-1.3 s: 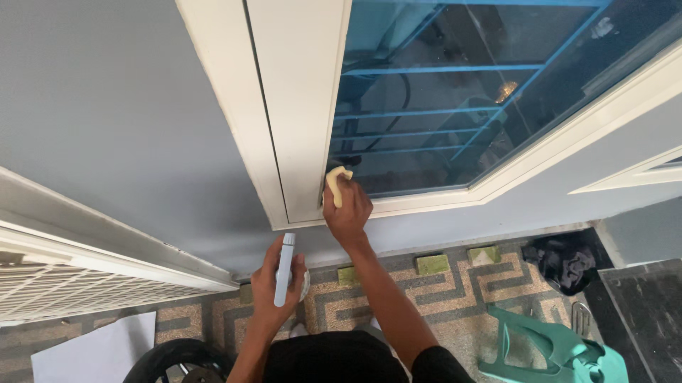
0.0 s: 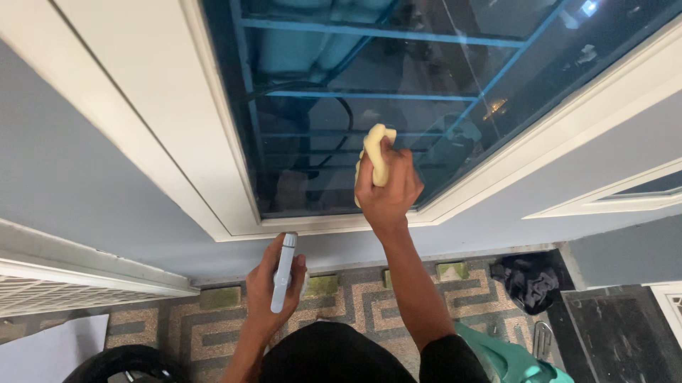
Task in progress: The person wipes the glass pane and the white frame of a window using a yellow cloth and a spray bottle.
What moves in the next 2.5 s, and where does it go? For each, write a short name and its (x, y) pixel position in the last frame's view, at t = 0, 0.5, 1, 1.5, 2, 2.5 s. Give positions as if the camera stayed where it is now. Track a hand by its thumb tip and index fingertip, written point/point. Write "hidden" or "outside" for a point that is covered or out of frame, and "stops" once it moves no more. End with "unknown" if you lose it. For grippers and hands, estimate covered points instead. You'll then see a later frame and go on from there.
yellow cloth: (375, 152) (465, 164) (480, 164) (448, 138) (331, 128) (276, 117)
spray bottle with light gray head: (285, 273) (349, 276) (372, 271) (340, 263) (284, 263) (268, 265)
left hand: (303, 258)/(287, 232) (365, 262)/(350, 236) (387, 257)/(374, 231) (357, 248)/(343, 223) (303, 249)/(287, 222) (288, 251)/(274, 224)
right hand: (371, 148)/(382, 144) (460, 155)/(471, 158) (475, 152)/(488, 152) (442, 128)/(455, 128) (322, 123)/(332, 114) (276, 129)/(277, 108)

